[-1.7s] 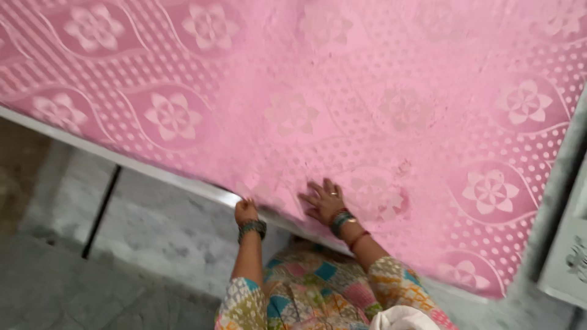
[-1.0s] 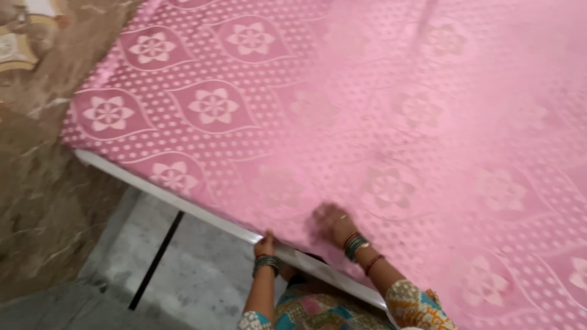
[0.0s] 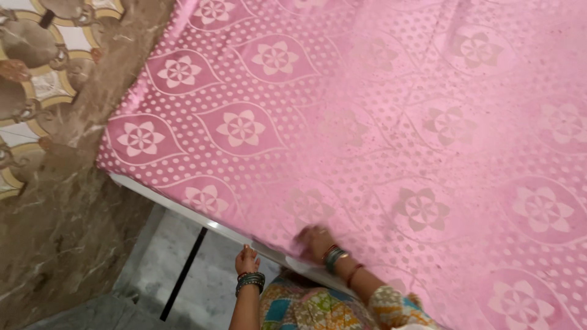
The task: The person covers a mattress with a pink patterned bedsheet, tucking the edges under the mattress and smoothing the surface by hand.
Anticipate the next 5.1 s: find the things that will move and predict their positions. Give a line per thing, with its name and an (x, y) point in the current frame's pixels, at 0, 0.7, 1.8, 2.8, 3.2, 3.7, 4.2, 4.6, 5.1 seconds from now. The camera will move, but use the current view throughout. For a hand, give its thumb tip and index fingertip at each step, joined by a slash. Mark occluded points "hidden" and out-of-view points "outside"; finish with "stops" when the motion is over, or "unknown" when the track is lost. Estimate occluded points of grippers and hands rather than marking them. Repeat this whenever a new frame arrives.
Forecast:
pink patterned bedsheet: (376, 147) (295, 150) (292, 144) (340, 208) (331, 207) (336, 192) (357, 167) (403, 179) (413, 186)
left hand: (245, 239)/(251, 247) (196, 199)/(195, 211) (215, 216)/(215, 198) (284, 269)/(288, 261) (284, 264)/(284, 259) (296, 284)/(308, 270) (303, 267)/(308, 259) (376, 291)/(383, 274) (416, 329)/(425, 314)
right hand: (308, 247)/(301, 232) (264, 164)/(270, 152) (274, 239)/(272, 221) (338, 289)/(338, 280) (338, 288)/(336, 280) (397, 322)/(394, 307) outside/(426, 317) outside/(437, 316) outside/(446, 325)

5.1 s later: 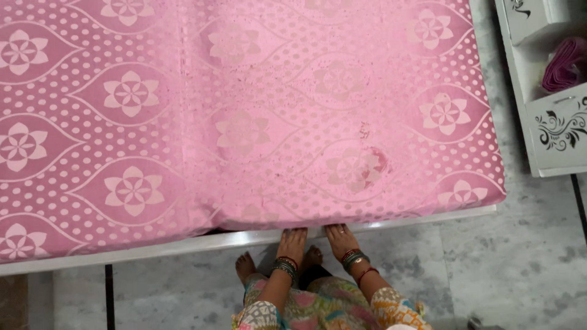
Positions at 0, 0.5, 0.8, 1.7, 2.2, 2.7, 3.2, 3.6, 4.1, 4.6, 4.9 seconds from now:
pink patterned bedsheet: (238, 119) (251, 125) (255, 133) (279, 141) (285, 122) (323, 136) (324, 140) (325, 148) (323, 158) (323, 154) (325, 160)
left hand: (302, 242)/(305, 224) (308, 234)/(308, 225) (314, 242)/(314, 232) (349, 232)/(351, 221) (352, 220)/(350, 215) (401, 233)/(400, 216) (399, 228)/(398, 216) (414, 223)/(409, 215) (422, 230)/(422, 218) (422, 225)/(421, 218) (392, 235)/(391, 222)
right hand: (332, 239)/(326, 222) (327, 231)/(322, 222) (351, 236)/(339, 224) (389, 225)/(384, 220) (395, 228)/(386, 220) (470, 224)/(458, 210) (460, 218)/(452, 208) (454, 219)/(447, 210) (444, 227)/(434, 213) (443, 226)/(435, 212) (418, 233)/(406, 220)

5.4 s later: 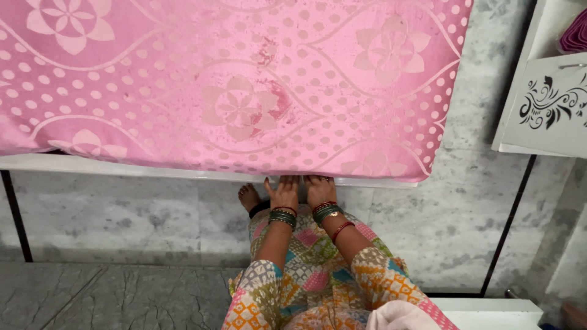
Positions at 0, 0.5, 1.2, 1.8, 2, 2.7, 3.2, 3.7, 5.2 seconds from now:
pink patterned bedsheet: (229, 82) (219, 65) (226, 62) (231, 1) outside (305, 31) (313, 54) (325, 88) (381, 98)
left hand: (292, 187)/(295, 172) (306, 189)/(309, 174) (305, 175)/(303, 172) (299, 205)/(305, 184) (310, 184)/(317, 167) (421, 128)/(366, 105) (421, 124)/(363, 104) (422, 122)/(366, 101) (430, 144)/(422, 141)
right hand: (309, 187)/(306, 180) (334, 195)/(330, 176) (325, 197)/(326, 178) (421, 196)/(432, 177) (423, 177)/(440, 156) (442, 80)/(429, 75) (450, 57)/(423, 71) (423, 129)/(415, 124) (437, 123)/(429, 120)

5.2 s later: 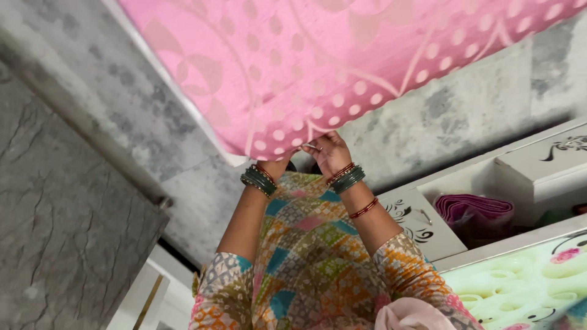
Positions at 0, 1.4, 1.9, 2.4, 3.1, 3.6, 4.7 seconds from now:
pink patterned bedsheet: (312, 55) (297, 70) (273, 53) (277, 45) (281, 64) (277, 70) (286, 76)
left hand: (295, 148)/(293, 138) (291, 152)/(288, 144) (272, 153)/(276, 152) (275, 164)/(267, 150) (255, 152)/(248, 147) (277, 168)/(274, 161) (290, 165)/(291, 158)
right hand: (320, 137)/(318, 128) (415, 83)/(406, 78) (481, 64)/(478, 64) (394, 97)/(398, 89) (299, 163)/(289, 153) (301, 161)/(294, 154) (311, 156)/(313, 146)

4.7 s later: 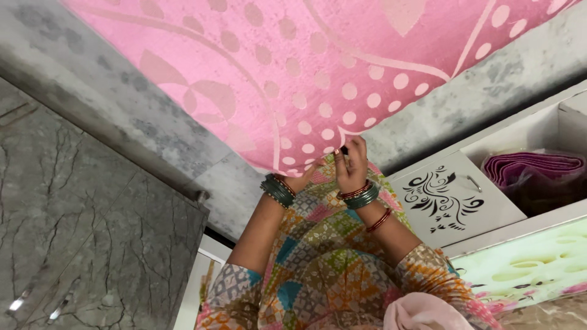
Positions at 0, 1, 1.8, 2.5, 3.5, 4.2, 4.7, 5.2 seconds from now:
pink patterned bedsheet: (298, 64) (296, 72) (281, 66) (274, 61) (266, 56) (276, 64) (277, 59) (286, 70)
left hand: (317, 161)/(318, 152) (273, 173)/(274, 157) (242, 140)/(264, 114) (250, 145)/(269, 122) (278, 178)/(271, 152) (250, 165)/(263, 137) (279, 174)/(287, 162) (279, 175)/(288, 163)
right hand: (339, 151)/(340, 140) (312, 160)/(311, 148) (319, 150)/(313, 145) (303, 162)/(325, 134) (311, 151)/(322, 134) (363, 141)/(329, 132) (400, 179)/(384, 165) (384, 205)/(365, 202)

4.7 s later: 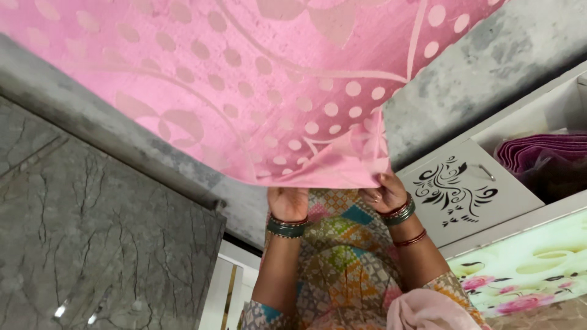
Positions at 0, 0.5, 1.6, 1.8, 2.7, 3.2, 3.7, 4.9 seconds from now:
pink patterned bedsheet: (257, 73) (269, 82) (296, 90) (291, 97) (297, 101) (294, 96) (292, 99) (298, 98)
left hand: (272, 179)/(278, 167) (273, 180)/(281, 168) (278, 235)/(273, 224) (273, 231)/(270, 215) (240, 223)/(239, 214) (257, 197)/(218, 186) (246, 202)/(240, 200) (244, 195)/(235, 193)
right hand: (385, 177)/(370, 164) (373, 203)/(355, 202) (384, 148)/(380, 132) (347, 149)/(338, 141) (304, 179)/(298, 174) (281, 192)/(269, 180) (273, 195)/(261, 180) (288, 186)/(283, 180)

